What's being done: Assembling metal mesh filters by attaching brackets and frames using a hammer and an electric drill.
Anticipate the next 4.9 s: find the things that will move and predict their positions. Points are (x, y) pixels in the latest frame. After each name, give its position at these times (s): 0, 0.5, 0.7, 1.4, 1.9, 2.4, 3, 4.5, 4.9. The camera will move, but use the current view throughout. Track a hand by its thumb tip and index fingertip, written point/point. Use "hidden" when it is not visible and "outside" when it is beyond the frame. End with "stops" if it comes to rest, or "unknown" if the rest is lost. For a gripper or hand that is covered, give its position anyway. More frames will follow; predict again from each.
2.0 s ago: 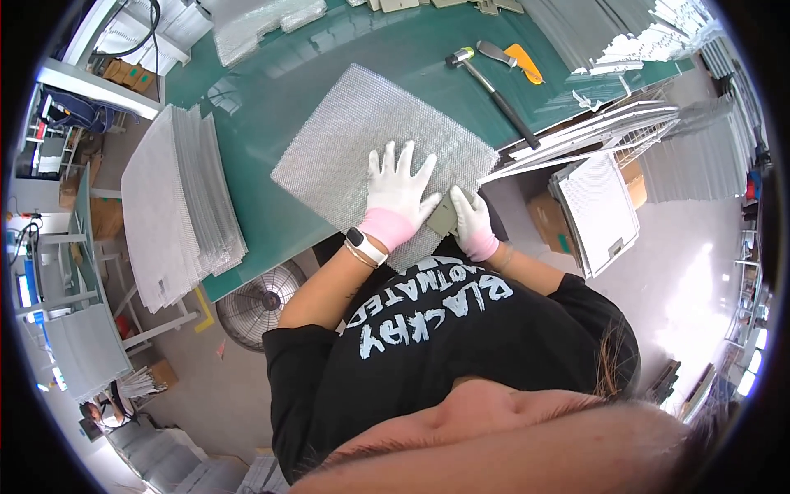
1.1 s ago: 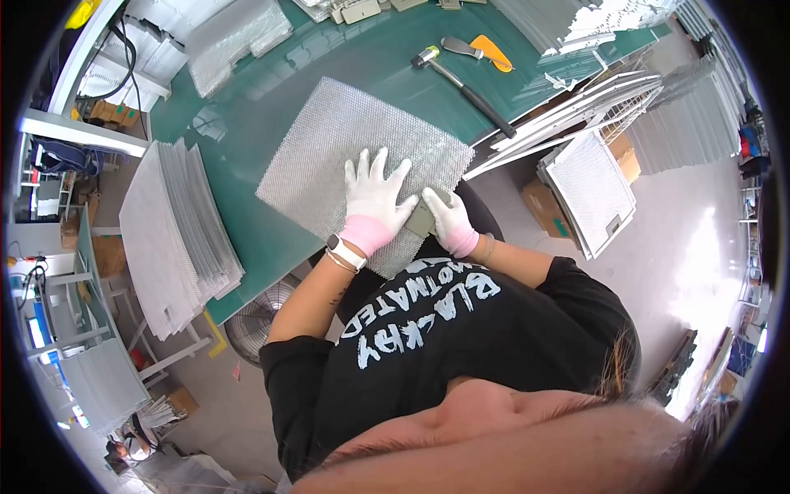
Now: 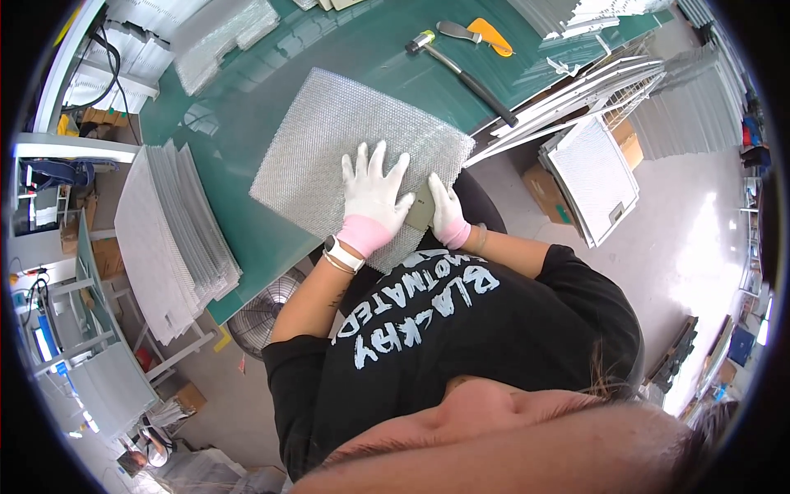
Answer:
silver layered mesh panel: (358, 159) (358, 160) (360, 159) (360, 159) (356, 160) (329, 117) (323, 112) (310, 110) (306, 126)
beige latch bracket: (421, 209) (418, 209) (421, 209) (422, 211) (414, 208) (371, 164) (345, 161) (337, 164) (313, 190)
bent aluminium frame strip: hidden hidden hidden hidden hidden (541, 136) (419, 184) (442, 153) (417, 140)
left hand: (407, 195)/(403, 154) (401, 207)/(403, 158) (401, 207)/(403, 159) (403, 204)/(404, 159) (394, 208)/(400, 158) (370, 167)/(378, 138) (398, 195)/(412, 185) (314, 148)/(305, 137) (357, 165)/(369, 151)
right hand: (429, 178)/(418, 180) (429, 179)/(416, 184) (429, 183)/(413, 183) (428, 184)/(414, 189) (423, 177)/(414, 180) (451, 176)/(443, 163) (412, 254)/(403, 249) (393, 102)/(386, 89) (415, 158)/(410, 120)

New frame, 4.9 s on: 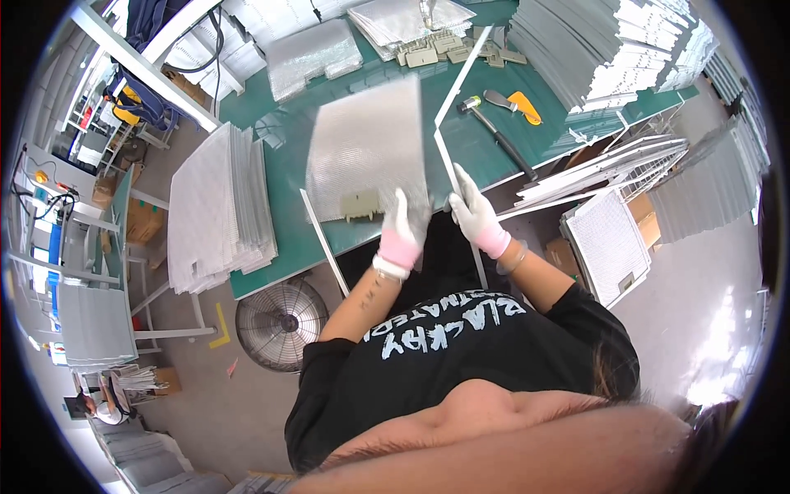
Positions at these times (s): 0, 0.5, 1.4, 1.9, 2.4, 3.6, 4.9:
silver layered mesh panel: (368, 151) (347, 129) (333, 148) (348, 110) (274, 45) (321, 88) (351, 149)
beige latch bracket: (360, 205) (352, 170) (349, 179) (373, 163) (303, 115) (357, 161) (360, 179)
bent aluminium frame strip: (454, 185) (439, 193) (438, 192) (469, 183) (448, 126) stops
left hand: (402, 191)/(414, 184) (397, 144)/(402, 140) (290, 212)/(286, 202) (308, 202)/(276, 178) (216, 182)/(213, 166) (251, 160)/(244, 169) (245, 190)/(247, 177)
right hand: (450, 195)/(451, 164) (436, 185)/(430, 165) (391, 150)/(394, 147) (439, 134)/(428, 124) (398, 57)/(406, 68) (417, 62)/(411, 46) (443, 63)/(429, 57)

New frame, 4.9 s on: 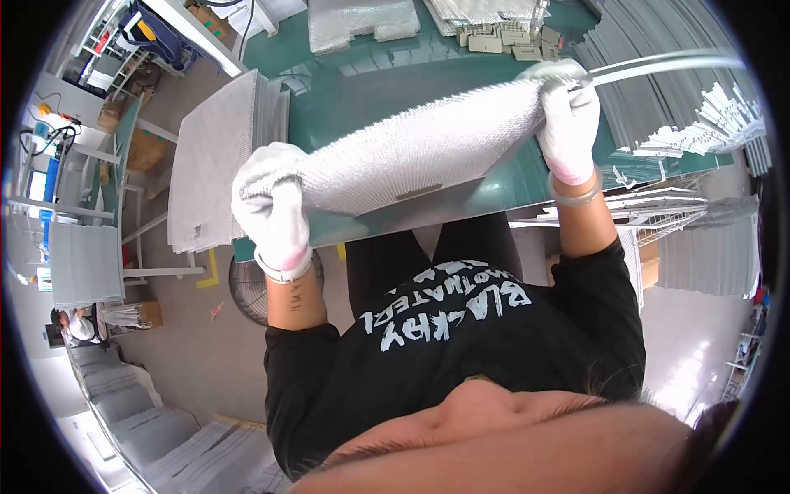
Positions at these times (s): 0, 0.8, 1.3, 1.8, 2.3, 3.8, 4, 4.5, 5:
silver layered mesh panel: (413, 151) (456, 277) (457, 280) (451, 277) (449, 275) (388, 133) (391, 132) (375, 165) (363, 152)
beige latch bracket: (418, 191) (421, 198) (425, 193) (417, 196) (416, 195) (415, 183) (415, 188) (395, 203) (385, 204)
bent aluminium frame strip: (516, 148) (529, 207) (536, 210) (528, 206) (527, 200) (505, 129) (511, 130) (495, 152) (486, 149)
left hand: (276, 172)/(281, 159) (364, 236)/(379, 216) (453, 177)/(457, 169) (465, 180)/(469, 173) (463, 180)/(467, 170) (274, 145)/(268, 149) (278, 141)/(266, 134) (283, 146)/(242, 133) (267, 125)/(236, 119)
right hand: (538, 84)/(525, 71) (582, 278)/(563, 273) (595, 288)/(562, 264) (597, 254)/(558, 252) (589, 248)/(561, 244) (515, 71)/(505, 24) (497, 77)/(448, 54) (402, 110)/(344, 102) (395, 95)/(338, 80)

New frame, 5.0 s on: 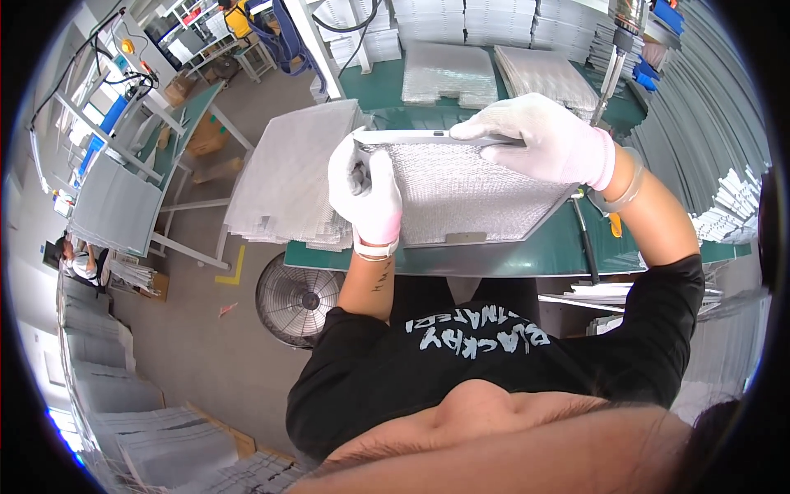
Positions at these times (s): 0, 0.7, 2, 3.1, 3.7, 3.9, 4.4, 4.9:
silver layered mesh panel: (459, 193) (463, 193) (472, 152) (497, 180) (481, 176) (476, 176) (482, 165) (485, 160)
beige latch bracket: (465, 237) (468, 238) (464, 212) hidden (424, 162) (421, 166) (427, 151) (434, 144)
bent aluminium frame strip: (549, 210) (554, 211) (484, 153) (499, 175) (484, 171) (479, 171) (484, 162) (486, 157)
black-handled hammer: (583, 228) (583, 228) (583, 228) (682, 189) (593, 225) stops
orange electric drill with grey screw feeder: (621, 43) (621, 43) (621, 43) (621, 43) (621, 43) (621, 43) (618, 81) (602, 74)
left hand: (381, 148)/(357, 133) (367, 152)/(347, 133) (381, 107)/(368, 76) (567, 180)/(558, 162) (579, 191)/(580, 181) (580, 193)/(579, 184) (589, 174)/(578, 169) (586, 180)/(580, 172)
right hand: (496, 155)/(460, 132) (474, 153)/(455, 136) (587, 193)/(590, 171) (667, 246)/(677, 205) (601, 218)/(600, 192) (640, 61)/(661, 28) (662, 5)/outside (641, 36)/(626, 39)

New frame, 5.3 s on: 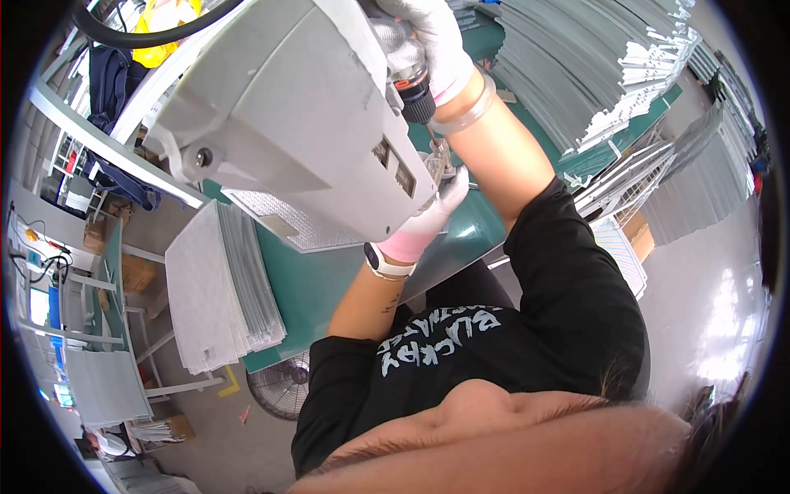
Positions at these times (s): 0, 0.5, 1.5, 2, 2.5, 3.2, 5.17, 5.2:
silver layered mesh panel: (323, 228) (332, 218) (390, 297) (409, 315) (414, 325) (425, 328) (606, 275) (605, 275)
beige latch bracket: (279, 226) (283, 255) (343, 255) (379, 310) hidden hidden (631, 315) (629, 314)
bent aluminium frame strip: (323, 235) (332, 218) (390, 297) (406, 303) (416, 315) (428, 321) (606, 275) (605, 275)
orange electric drill with grey screw feeder: (339, 105) (381, 83) (389, 110) (362, 124) (346, 200) (370, 209) outside outside
left hand: (450, 169)/(445, 168) (460, 177)/(447, 166) (358, 245)/(319, 222) (382, 283)/(366, 285) (397, 314)/(380, 313) (415, 317)/(408, 296) (223, 318)/(197, 326) (222, 319)/(196, 326)
right hand: outside/(322, 5) outside outside/(398, 21) (389, 39)/(369, 24) (343, 168)/(328, 176) (386, 254)/(318, 188) (628, 321)/(621, 328) (627, 320)/(620, 326)

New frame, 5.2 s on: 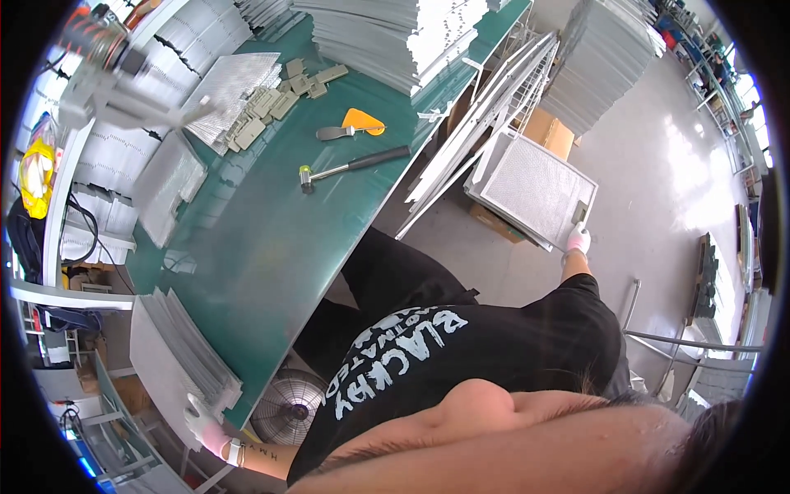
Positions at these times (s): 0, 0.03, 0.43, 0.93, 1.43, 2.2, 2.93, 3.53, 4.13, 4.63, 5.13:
silver layered mesh panel: (535, 188) (533, 188) (522, 186) (516, 182) stops
beige latch bracket: (580, 214) (578, 214) (563, 208) (560, 210) (560, 210) (560, 210) (560, 210) hidden hidden hidden hidden
bent aluminium frame strip: (535, 188) (533, 188) (522, 186) (516, 182) stops
notched mesh sheet: (167, 368) (167, 368) (166, 368) (179, 270) (259, 268) (249, 268) (264, 262) (264, 262) (255, 265) (250, 268) (249, 254)
notched mesh sheet: (168, 185) (168, 185) (168, 185) (168, 185) (168, 185) (169, 184) (194, 205) (230, 260) (237, 268) (240, 267) (248, 252)
left hand: (194, 391)/(182, 408) (194, 393)/(182, 409) (183, 402)/(173, 414) (248, 372)/(197, 363) (201, 228)/(188, 228) (212, 161)/(206, 159) (158, 274)/(152, 263) (238, 313)/(212, 314) (243, 315)/(217, 315) (243, 319)/(220, 318) (245, 304)/(214, 295)
right hand: (580, 221)/(577, 230) (579, 220)/(575, 229) (563, 219)/(568, 225) (398, 203)/(394, 180) (283, 243)/(264, 226) (275, 247)/(257, 232) (275, 222)/(264, 214) (285, 241)/(268, 199) (287, 249)/(272, 221) (286, 246)/(275, 226) (230, 114)/(244, 79)

